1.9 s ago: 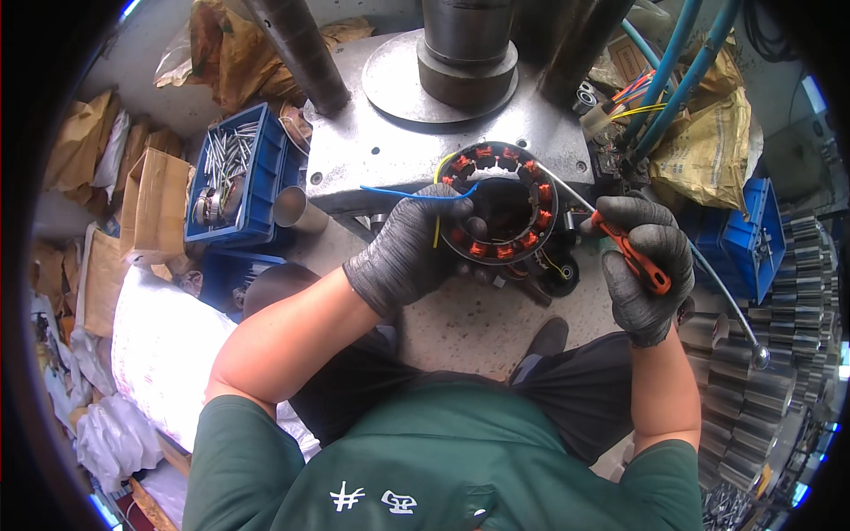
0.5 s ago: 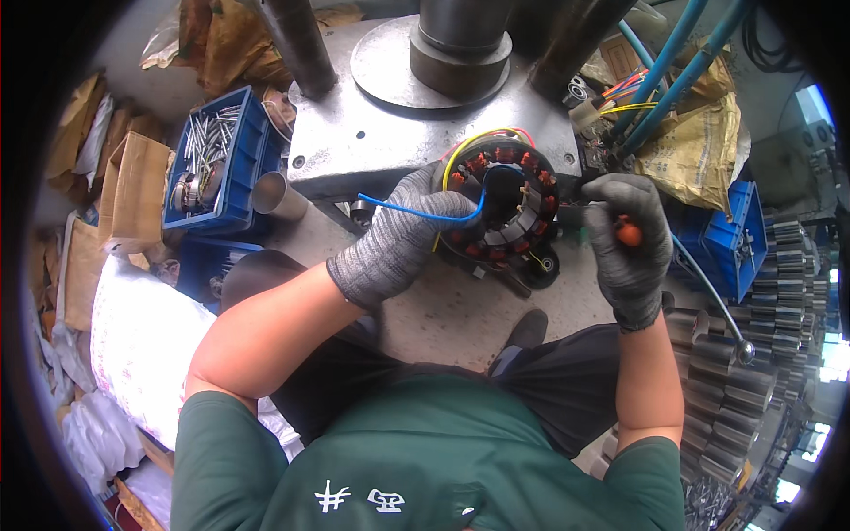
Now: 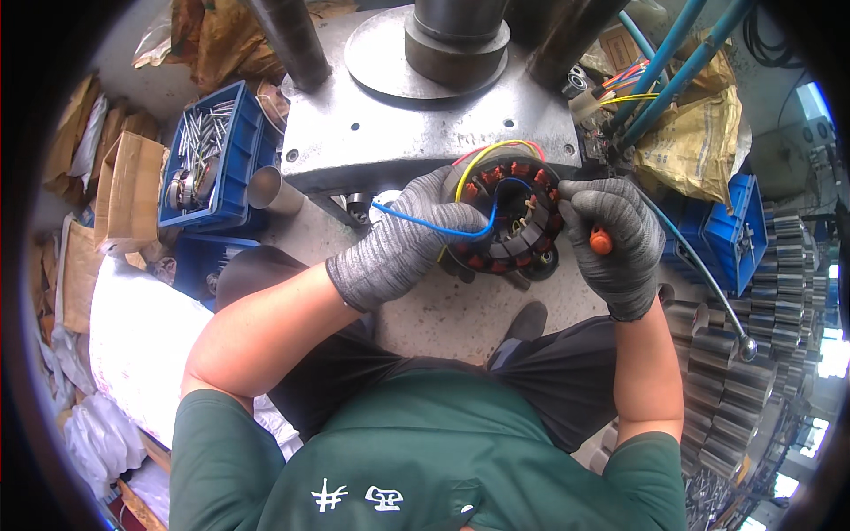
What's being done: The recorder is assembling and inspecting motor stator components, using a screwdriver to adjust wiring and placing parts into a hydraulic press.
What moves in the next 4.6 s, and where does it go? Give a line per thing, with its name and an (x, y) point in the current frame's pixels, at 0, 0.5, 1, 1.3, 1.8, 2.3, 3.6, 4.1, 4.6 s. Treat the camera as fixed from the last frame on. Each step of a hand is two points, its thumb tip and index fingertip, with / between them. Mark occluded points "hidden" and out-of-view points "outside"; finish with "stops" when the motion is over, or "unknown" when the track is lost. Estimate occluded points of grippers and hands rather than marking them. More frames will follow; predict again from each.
copper-wound motor stator with coloured wires: (506, 212) (502, 209) (501, 202) (506, 208) (504, 232) (504, 236) (501, 238) (503, 234) (507, 244)
orange-handled screwdriver: (599, 238) (649, 210) (652, 230) (639, 230) (652, 235) (640, 236) (669, 255) (644, 241) (629, 240)
left hand: (490, 224)/(499, 175) (478, 214)/(487, 191) (476, 214)/(486, 173) (484, 222)/(492, 181) (478, 242)/(491, 202) (475, 229)/(484, 215) (473, 233)/(470, 247) (467, 213)/(470, 234) (480, 240)/(485, 229)
right hand: (564, 208)/(575, 199) (605, 192)/(622, 170) (672, 240)/(672, 206) (639, 244)/(653, 211) (679, 227)/(646, 196) (660, 241)/(644, 196) (663, 273)/(653, 225) (651, 260)/(662, 215) (635, 268)/(646, 226)

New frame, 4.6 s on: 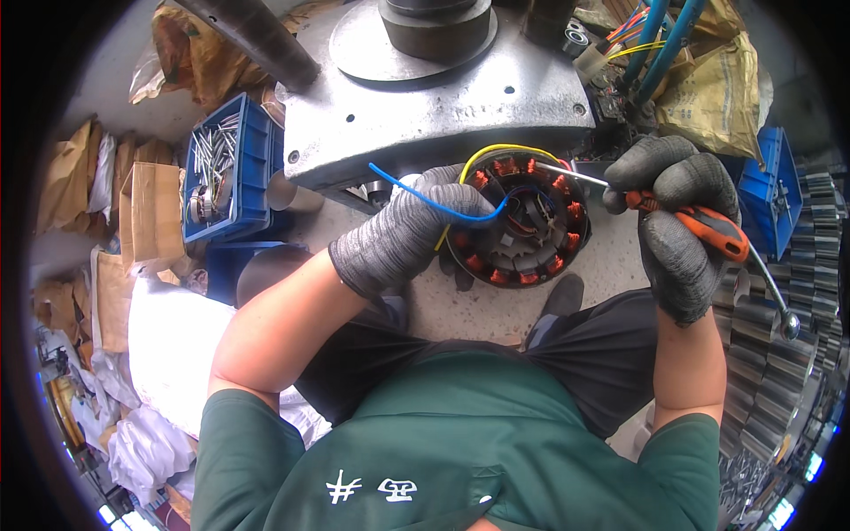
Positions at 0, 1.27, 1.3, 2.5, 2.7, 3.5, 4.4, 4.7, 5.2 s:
copper-wound motor stator with coloured wires: (518, 218) (524, 219) (524, 218) (520, 231) (522, 230) (511, 228) (499, 192) (503, 193) (502, 203)
orange-handled screwdriver: (644, 202) (622, 208) (617, 207) (664, 214) (654, 216) (642, 193) (663, 248) (648, 239) (602, 231)
left hand: (486, 216)/(495, 204) (500, 213)/(501, 223) (503, 210)/(503, 221) (499, 237)/(512, 194) (512, 232)/(518, 196) (490, 227)/(494, 191) (478, 202)/(489, 160) (480, 211)/(490, 151) (490, 220)/(495, 168)
right hand: (654, 236)/(663, 184) (622, 233)/(638, 202) (614, 232)/(632, 204) (620, 229)/(640, 186) (606, 233)/(626, 200) (595, 201)/(604, 172) (613, 243)/(637, 243) (611, 239)/(634, 229) (572, 233)/(586, 213)

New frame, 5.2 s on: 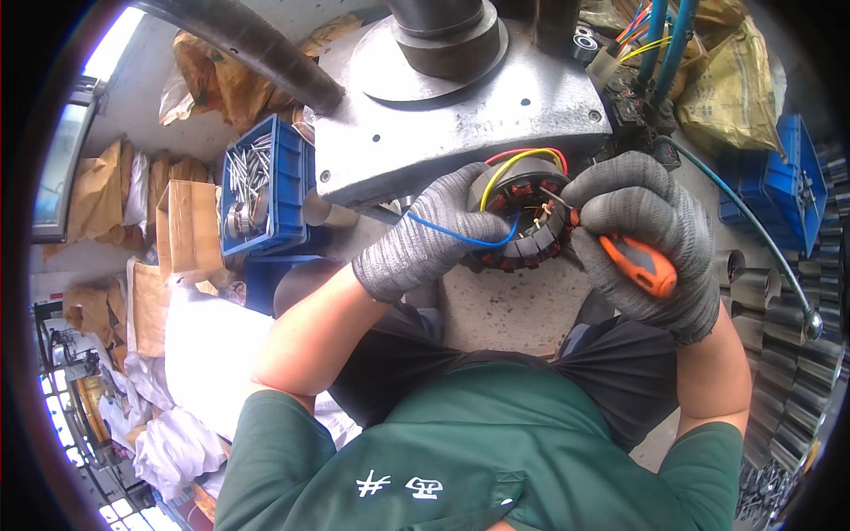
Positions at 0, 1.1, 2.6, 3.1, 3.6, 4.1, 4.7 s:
copper-wound motor stator with coloured wires: (521, 214) (503, 187) (479, 114) (494, 109) (603, 103) (589, 130) (599, 109)
orange-handled screwdriver: (600, 236) (575, 243) (526, 72) (516, 67) (503, 61) stops
left hand: (508, 231)/(514, 180) (476, 195)/(499, 167) (483, 162)/(477, 135) (466, 118)/(535, 135) (451, 72)/(466, 62) (542, 125)/(531, 106) (523, 124)/(538, 104)
right hand: (583, 240)/(590, 220) (559, 250)/(563, 228) (538, 98)/(529, 77) (517, 203)/(533, 50) (664, 99)/(602, 74) (632, 157)/(582, 88) (679, 114)/(593, 78)

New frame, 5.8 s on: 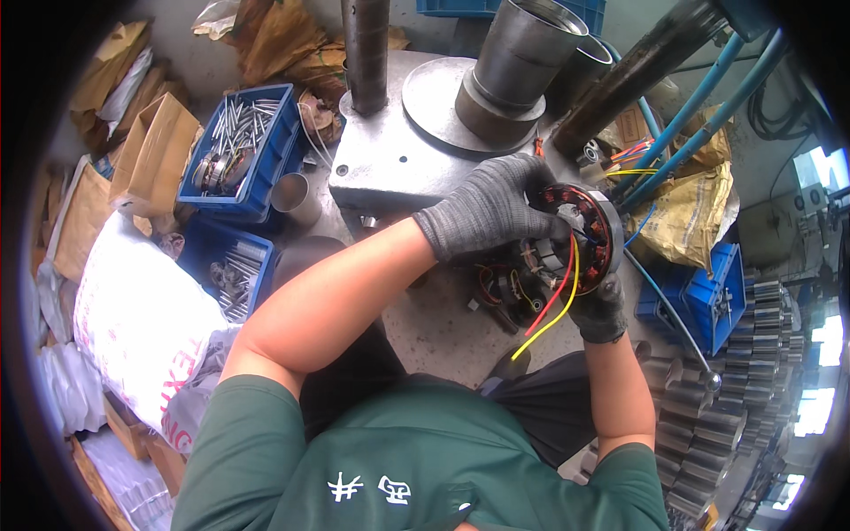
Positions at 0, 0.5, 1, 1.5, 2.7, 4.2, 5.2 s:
copper-wound motor stator with coloured wires: (572, 239) (561, 231) (567, 230) (563, 228) (674, 188) outside outside
left hand: (559, 229)/(548, 185) (549, 198)/(548, 166) (555, 216)/(560, 197) (559, 217)/(554, 205) (615, 215)/(596, 167) outside (519, 4)/outside
right hand: (607, 283)/(572, 208) (609, 254)/(559, 219) (585, 264)/(555, 215) (553, 268)/(538, 238) (672, 254)/(630, 216) (506, 275)/(487, 283) (479, 337)/(470, 312)

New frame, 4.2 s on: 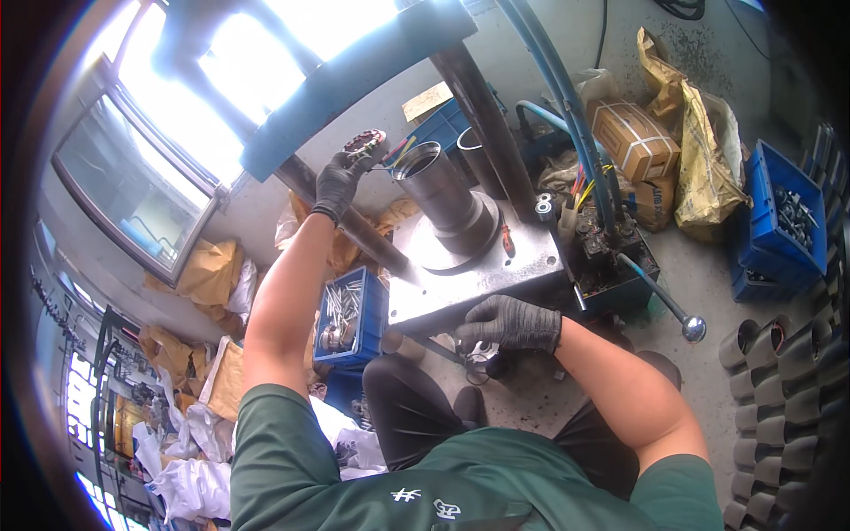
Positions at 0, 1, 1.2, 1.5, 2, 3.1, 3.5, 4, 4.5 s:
copper-wound motor stator with coloured wires: (364, 149) (413, 146) stops
shiny steel sleeve: (401, 344) (401, 344) (401, 344) (401, 344) (401, 344) (401, 344) (400, 344) (409, 354) (311, 313)
press lever with ball knob: (657, 289) (657, 289) (657, 289) (657, 289) (657, 289) (657, 289) (657, 289) (669, 270) (636, 219)
left hand: (369, 157)/(359, 157) (410, 164)/(404, 154) (412, 166)/(405, 155) (428, 169)/(409, 152) (423, 168)/(408, 153) (368, 329)/(359, 324) (425, 358)/(405, 350) (417, 358)/(411, 362) (299, 344)/(307, 339)
right hand: (462, 335)/(465, 345) (483, 385)/(491, 373) (487, 383)/(480, 370) (491, 379)/(483, 368) (487, 351)/(473, 338) (543, 328)/(530, 287) (714, 293)/(716, 266) (733, 285)/(751, 252) (670, 129)/(679, 112)

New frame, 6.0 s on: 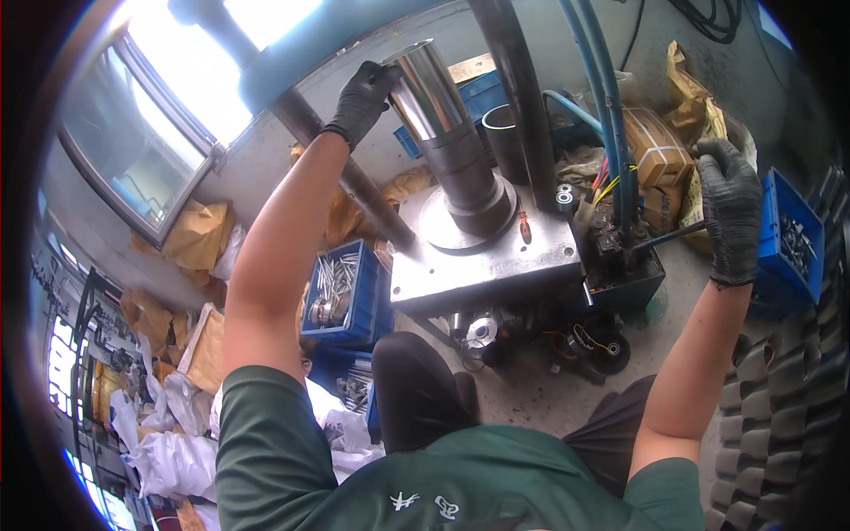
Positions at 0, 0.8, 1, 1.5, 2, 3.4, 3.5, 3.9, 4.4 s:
press lever with ball knob: (675, 235) (648, 304) (655, 311) (651, 310) (654, 308) (655, 234) (656, 224) (645, 300) (649, 307)
left hand: (399, 70)/(392, 74) (459, 209)/(450, 199) (472, 204)/(451, 186) stops
right hand: (705, 155)/(701, 144) (648, 407)/(673, 388) (649, 408)/(675, 400) (667, 392)/(679, 391) (669, 389)/(685, 390) (709, 158)/(701, 143) (697, 133)/(693, 119) (678, 377)/(679, 363) (672, 384)/(679, 381)

